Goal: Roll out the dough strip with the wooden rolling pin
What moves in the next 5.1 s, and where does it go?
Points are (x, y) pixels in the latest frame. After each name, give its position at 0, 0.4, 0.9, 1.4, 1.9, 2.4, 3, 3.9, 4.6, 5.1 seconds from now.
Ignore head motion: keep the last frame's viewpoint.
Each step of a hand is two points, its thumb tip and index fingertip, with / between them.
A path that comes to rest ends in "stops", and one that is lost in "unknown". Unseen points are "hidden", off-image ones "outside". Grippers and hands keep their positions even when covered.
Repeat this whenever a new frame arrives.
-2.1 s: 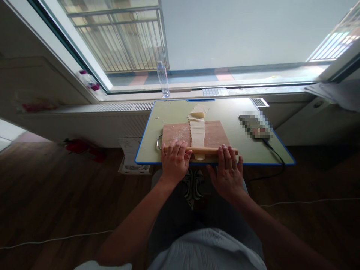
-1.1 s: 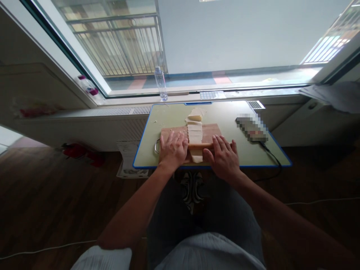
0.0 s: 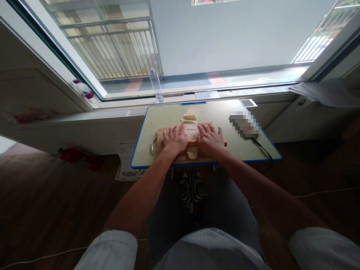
wooden rolling pin: (192, 143) (192, 139) (192, 135) (192, 142) (192, 141) (191, 132) (191, 133) (194, 147) (196, 133) (195, 138)
left hand: (185, 133)/(185, 125) (187, 125)/(186, 118) (188, 119)/(185, 113) (187, 132)/(184, 124) (187, 131)/(184, 123) (184, 112)/(182, 107) (186, 116)/(184, 109) (191, 141)/(189, 133) (189, 160)/(192, 154) (200, 164)/(200, 162)
right hand: (199, 135)/(199, 125) (198, 126)/(198, 120) (198, 121)/(199, 117) (196, 132)/(200, 123) (197, 131)/(200, 123) (196, 112)/(200, 111) (196, 114)/(199, 112) (197, 143)/(200, 135) (203, 139)/(203, 137) (201, 141)/(202, 138)

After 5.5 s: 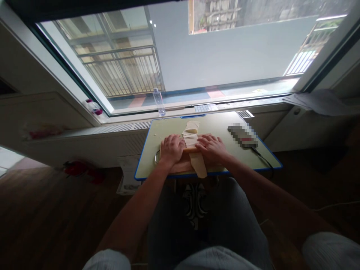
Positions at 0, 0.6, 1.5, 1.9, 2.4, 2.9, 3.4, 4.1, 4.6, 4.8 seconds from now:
wooden rolling pin: (191, 150) (191, 144) (192, 151) (190, 144) (190, 144) (191, 152) (187, 138) (186, 142) (185, 147) (184, 150)
left hand: (184, 142)/(182, 138) (181, 131)/(179, 128) (182, 146)/(180, 139) (181, 133)/(179, 128) (182, 133)/(180, 128) (187, 153)/(185, 147) (180, 141)/(181, 138) (185, 129)/(184, 126) (185, 138)/(183, 133) (184, 142)/(183, 136)
right hand: (197, 145)/(197, 141) (193, 130)/(197, 124) (199, 144)/(205, 138) (194, 132)/(199, 127) (195, 132)/(201, 127) (200, 150)/(202, 143) (195, 132)/(197, 135) (191, 136)/(195, 131) (190, 149)/(198, 138) (191, 152)/(195, 144)

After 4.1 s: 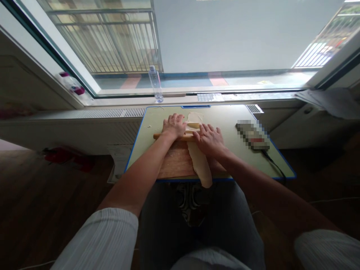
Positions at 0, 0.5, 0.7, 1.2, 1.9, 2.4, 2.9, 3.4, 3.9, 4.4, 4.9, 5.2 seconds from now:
wooden rolling pin: (187, 137) (185, 144) (184, 148) (186, 142) (186, 151) (196, 160) (197, 150) (196, 142) (197, 152) (193, 141) (192, 134) (192, 138)
left hand: (187, 122)/(185, 117) (186, 133)/(184, 127) (185, 139)/(184, 131) (188, 132)/(187, 122) (188, 147)/(185, 136) (196, 165)/(196, 159) (195, 139)/(191, 129) (194, 124)/(190, 117) (197, 145)/(193, 135) (187, 135)/(184, 129) (184, 120)/(180, 114) (185, 126)/(182, 119)
right hand: (195, 132)/(199, 125) (192, 148)/(202, 134) (194, 153)/(198, 142) (193, 129)/(199, 122) (195, 145)/(203, 133) (209, 152)/(210, 144) (205, 138)/(209, 128) (201, 123)/(206, 118) (204, 139)/(208, 129) (200, 130)/(203, 123) (195, 117)/(202, 112) (196, 124)/(203, 116)

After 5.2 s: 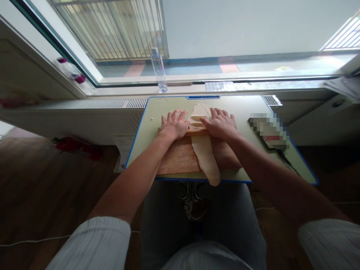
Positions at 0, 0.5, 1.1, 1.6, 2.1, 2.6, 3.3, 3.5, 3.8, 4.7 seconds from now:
wooden rolling pin: (196, 133) (198, 148) (182, 135) (178, 131) (176, 131) (176, 131) (199, 136) (199, 134) (196, 131) (197, 137)
pale dough strip: (201, 143) (202, 147) (201, 141) (201, 143) (201, 143) (202, 141) (199, 134) stops
left hand: (189, 120)/(187, 112) (193, 152)/(190, 140) (172, 147)/(169, 143) (167, 145)/(163, 141) (165, 146)/(161, 142) (166, 146)/(162, 142) (185, 146)/(184, 140) (192, 140)/(192, 134) (194, 132)/(189, 130) (190, 130)/(189, 123)
right hand: (202, 117)/(211, 109) (209, 149)/(214, 137) (204, 125)/(209, 128) (200, 125)/(201, 123) (197, 128)/(199, 122) (199, 118)/(199, 112) (216, 112)/(215, 115) (212, 125)/(216, 132) (213, 120)/(215, 124) (211, 130)/(215, 121)

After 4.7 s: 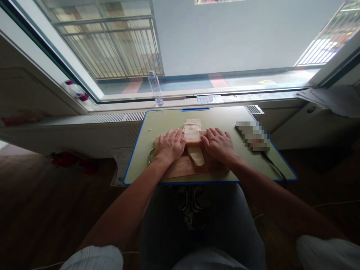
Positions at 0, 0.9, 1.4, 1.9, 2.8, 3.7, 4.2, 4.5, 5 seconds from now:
wooden rolling pin: (191, 144) (190, 136) (194, 149) (192, 146) (194, 151) (192, 145) (191, 140) (192, 148) (196, 162)
left hand: (185, 139)/(183, 132) (184, 125)/(181, 120) (187, 147)/(182, 139) (184, 136)/(182, 128) (185, 144)/(181, 136) (186, 132)/(182, 126) (184, 122)/(180, 118) (186, 137)/(182, 130) (190, 162)/(187, 159)
right hand: (203, 137)/(206, 130) (198, 122)/(204, 117) (206, 144)/(209, 136) (205, 135)/(204, 127) (206, 144)/(209, 136) (201, 133)/(206, 125) unknown

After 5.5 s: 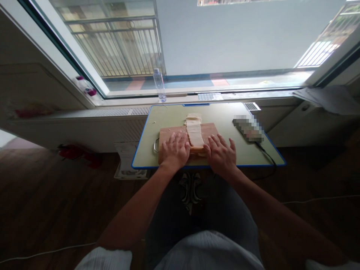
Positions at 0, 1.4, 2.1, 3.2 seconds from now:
wooden rolling pin: (195, 150) (194, 134) (195, 140) (194, 133)
left hand: (187, 142)/(186, 133) (189, 119)/(185, 114) (190, 130)/(186, 124) (187, 119)/(184, 114)
right hand: (206, 144)/(207, 137) (198, 120)/(203, 115) (201, 129)/(205, 121) (197, 119)/(204, 114)

